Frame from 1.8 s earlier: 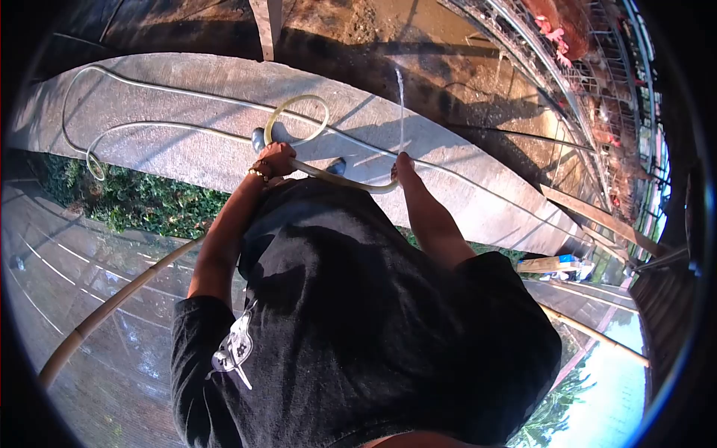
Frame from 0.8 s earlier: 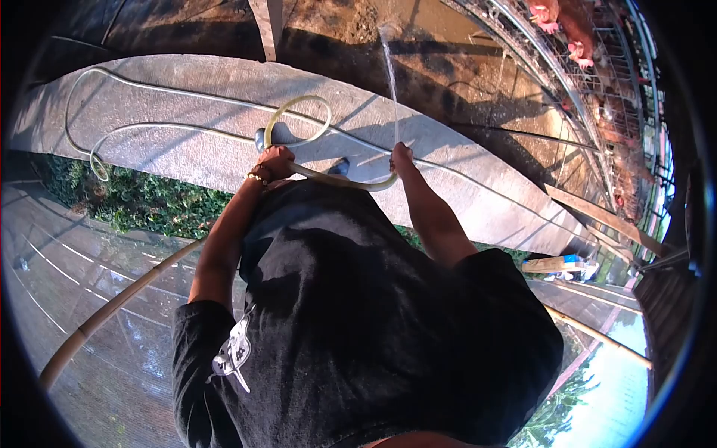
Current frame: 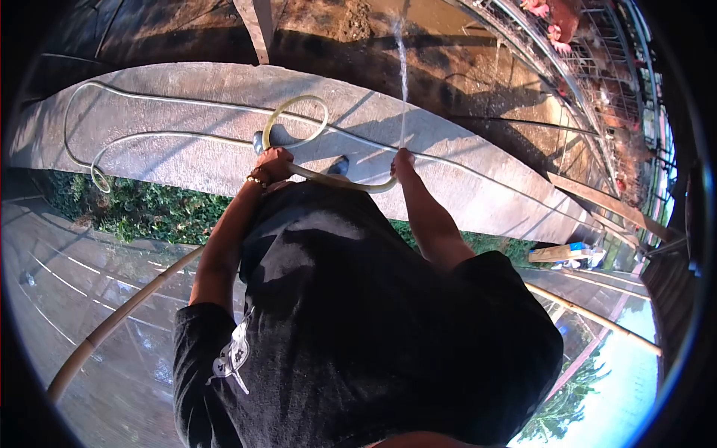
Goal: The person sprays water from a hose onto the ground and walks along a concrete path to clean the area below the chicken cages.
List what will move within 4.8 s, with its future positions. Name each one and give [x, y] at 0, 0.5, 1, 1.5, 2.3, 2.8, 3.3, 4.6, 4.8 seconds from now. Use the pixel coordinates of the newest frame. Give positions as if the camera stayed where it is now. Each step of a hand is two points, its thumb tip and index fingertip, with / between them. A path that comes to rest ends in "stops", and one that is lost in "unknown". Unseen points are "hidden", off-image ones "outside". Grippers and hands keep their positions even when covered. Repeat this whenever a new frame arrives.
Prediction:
long yellowish water hose: [330, 181] [334, 183] [331, 182] [336, 183] [351, 188] [359, 201] [354, 202] [359, 193] [359, 193]
left hand: [290, 169]/[289, 166] [291, 170]/[289, 167] [291, 171]/[288, 167] [302, 169]/[299, 166] [323, 168]/[321, 163] [333, 173]/[327, 169] [336, 185]/[327, 184] [342, 178]/[332, 178] [342, 179]/[332, 178]
right hand: [401, 149]/[393, 158] [404, 145]/[395, 155] [398, 137]/[390, 150] [408, 149]/[399, 159] [429, 162]/[420, 169] [429, 173]/[421, 181] [421, 174]/[414, 183] [422, 163]/[417, 169] [421, 164]/[416, 173]

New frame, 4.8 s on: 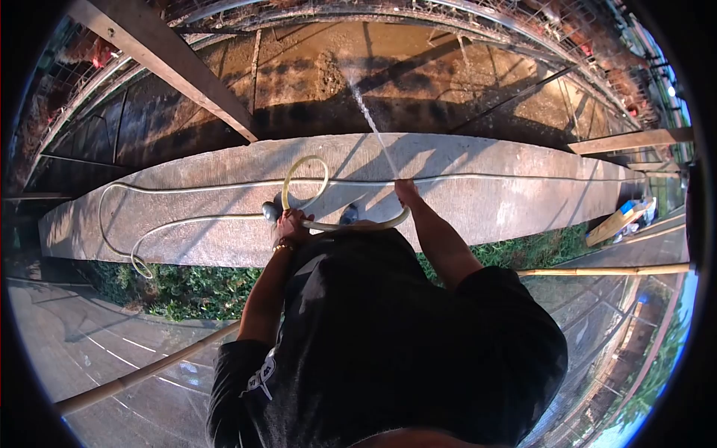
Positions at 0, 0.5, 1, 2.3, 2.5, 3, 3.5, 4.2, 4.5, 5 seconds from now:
long yellowish water hose: [338, 228] [337, 224] [338, 221] [284, 201] [277, 204] [266, 209] [262, 208] [256, 208] stops
left hand: [312, 218]/[304, 221] [310, 216]/[302, 217] [311, 217]/[302, 216] [253, 208]/[251, 203] [246, 207]/[244, 204] [233, 211]/[233, 207] [230, 210]/[228, 205] [226, 213]/[226, 205] [225, 210]/[223, 205] [221, 207]/[220, 204]
right hand: [397, 181]/[397, 192] [395, 183]/[394, 194] [391, 165]/[393, 172] [331, 145]/[340, 153] [322, 146]/[330, 156] [319, 158]/[324, 164] [318, 159]/[322, 166] [309, 155]/[315, 162] [307, 153]/[312, 160] [308, 148]/[313, 154]

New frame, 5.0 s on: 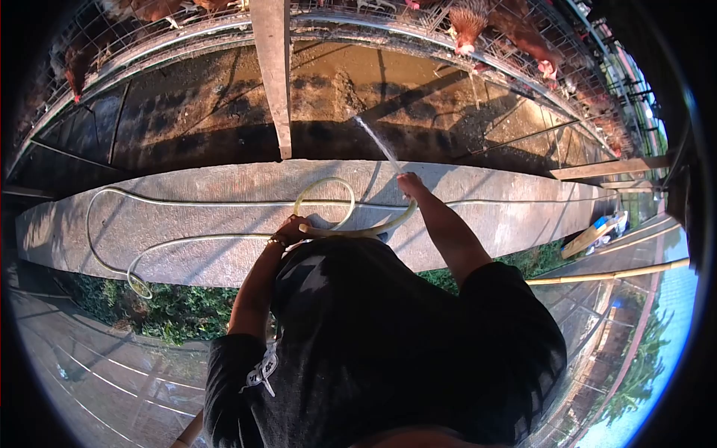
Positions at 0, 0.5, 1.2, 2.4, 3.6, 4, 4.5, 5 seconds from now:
right hand: [400, 181]/[401, 187] [399, 177]/[400, 183] [397, 171]/[398, 179] [397, 201]/[398, 209] [400, 201]/[399, 209] [401, 199]/[400, 207] stops

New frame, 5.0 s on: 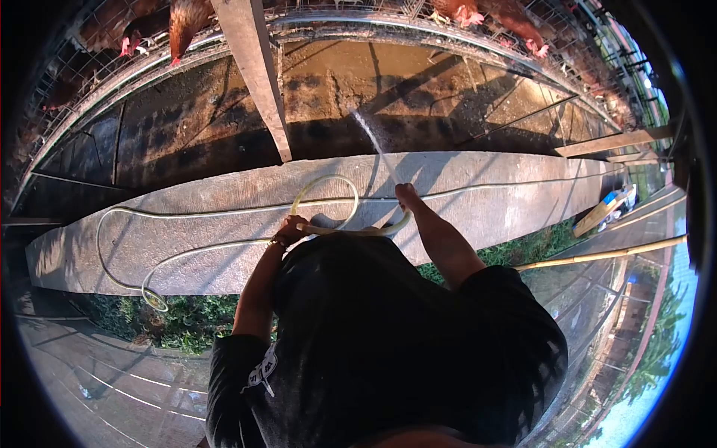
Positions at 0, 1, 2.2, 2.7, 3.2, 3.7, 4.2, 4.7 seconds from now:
long yellowish water hose: [347, 233] [347, 234] [345, 235] [351, 239] [367, 236] [396, 233] [417, 240] [424, 248]
left hand: [312, 233]/[309, 227] [309, 233]/[308, 226] [309, 234]/[307, 228] [319, 232]/[316, 226] [340, 225]/[335, 221] [368, 218]/[367, 217] [396, 228]/[388, 224] [405, 232]/[398, 230]
right hand: [399, 188]/[398, 197] [398, 188]/[397, 197] [399, 195]/[396, 205] [408, 209]/[406, 218] [430, 214]/[426, 222] [452, 212]/[447, 222] [465, 224]/[462, 233] [475, 225]/[470, 234]

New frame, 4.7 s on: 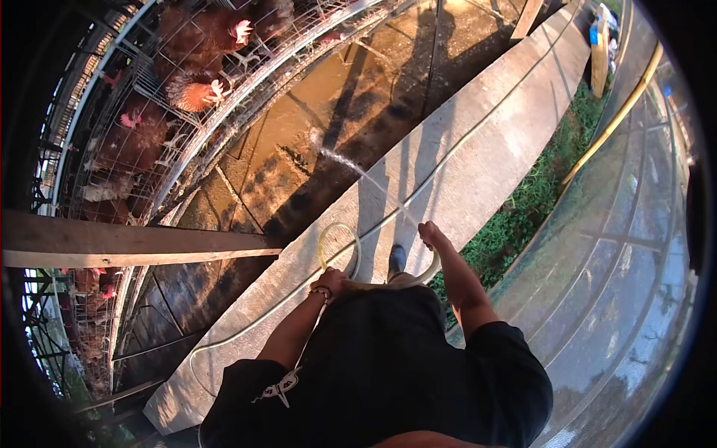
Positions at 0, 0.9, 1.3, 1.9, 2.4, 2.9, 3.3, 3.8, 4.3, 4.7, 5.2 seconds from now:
right hand: [422, 226]/[424, 238] [433, 203]/[426, 213] [432, 201]/[430, 216] [441, 220]/[441, 230] [436, 223]/[436, 232] [424, 222]/[429, 230] [423, 226]/[424, 231] [418, 230]/[421, 235] [416, 228]/[419, 238] [413, 230]/[417, 239] [410, 226]/[415, 237]

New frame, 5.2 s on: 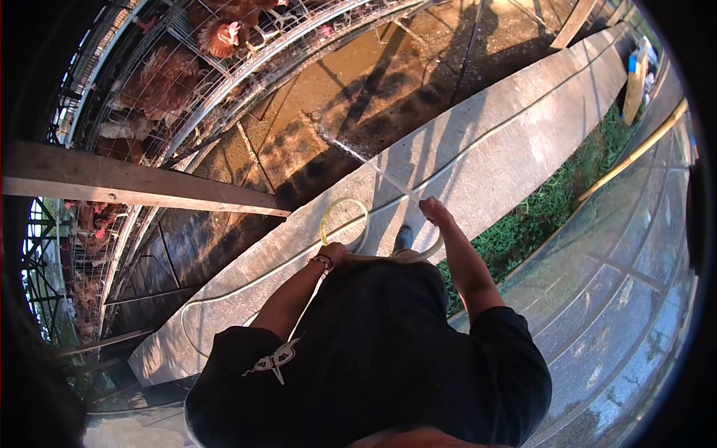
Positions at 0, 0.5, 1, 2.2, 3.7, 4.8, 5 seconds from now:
long yellowish water hose: [379, 259] [378, 258] [378, 257] [378, 258] [316, 275] [307, 277] [307, 275]
left hand: [349, 256]/[344, 257] [350, 255]/[346, 256] [349, 254]/[343, 255] [348, 257]/[346, 259] [290, 280]/[289, 278] [281, 279]/[281, 278] [278, 279]/[278, 278]
right hand: [423, 203]/[427, 214] [424, 198]/[427, 209] [423, 200]/[429, 211] [414, 195]/[416, 200] [338, 206]/[345, 212] [340, 216]/[343, 224] [342, 216]/[344, 223]

